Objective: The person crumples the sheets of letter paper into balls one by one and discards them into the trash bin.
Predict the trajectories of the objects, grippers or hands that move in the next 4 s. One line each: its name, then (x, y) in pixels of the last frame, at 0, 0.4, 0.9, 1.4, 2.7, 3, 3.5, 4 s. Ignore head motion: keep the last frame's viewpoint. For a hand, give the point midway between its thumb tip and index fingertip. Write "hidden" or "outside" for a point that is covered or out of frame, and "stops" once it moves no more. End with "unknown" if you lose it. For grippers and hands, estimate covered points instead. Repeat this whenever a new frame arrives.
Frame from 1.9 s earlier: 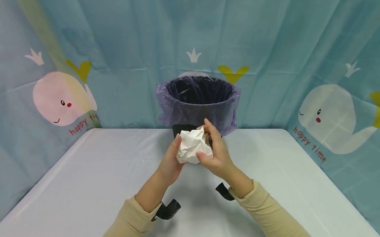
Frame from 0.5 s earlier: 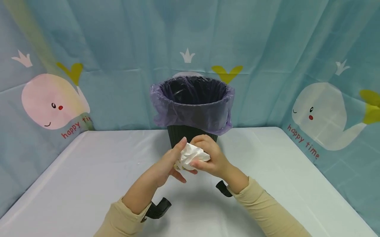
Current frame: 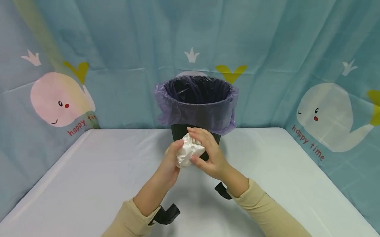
crumpled white paper ball: (189, 150) (191, 151) (190, 160) (190, 157) (193, 155) (192, 151) (187, 154) (186, 155)
left hand: (184, 142) (180, 142) (180, 148) (188, 146) (184, 147) (184, 143) (177, 141) (175, 143)
right hand: (187, 147) (184, 148) (190, 152) (191, 156) (190, 149) (193, 150) (183, 154) (182, 159)

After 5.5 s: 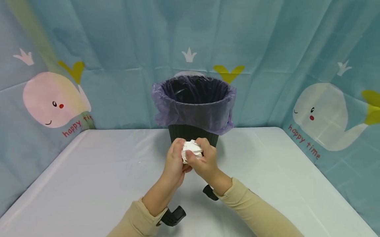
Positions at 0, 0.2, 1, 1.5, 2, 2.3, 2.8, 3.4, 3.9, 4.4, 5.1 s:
crumpled white paper ball: (191, 151) (192, 154) (194, 146) (193, 149) (191, 147) (195, 151) (198, 153) (195, 151) (195, 153) (195, 145) (197, 149)
left hand: (182, 145) (184, 147) (189, 143) (184, 144) (180, 144) (184, 147) (187, 148) (185, 146) (190, 145) (189, 138) (185, 143)
right hand: (188, 151) (189, 152) (187, 144) (186, 147) (183, 144) (189, 147) (191, 147) (193, 142) (195, 144) (193, 139) (194, 145)

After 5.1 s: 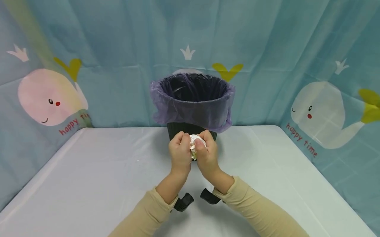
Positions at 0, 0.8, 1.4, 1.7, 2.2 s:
crumpled white paper ball: (196, 147) (208, 132) (227, 99) (227, 76) hidden
left hand: (184, 142) (163, 105) (156, 86) (155, 87) unknown
right hand: (193, 143) (209, 127) (231, 94) (230, 69) unknown

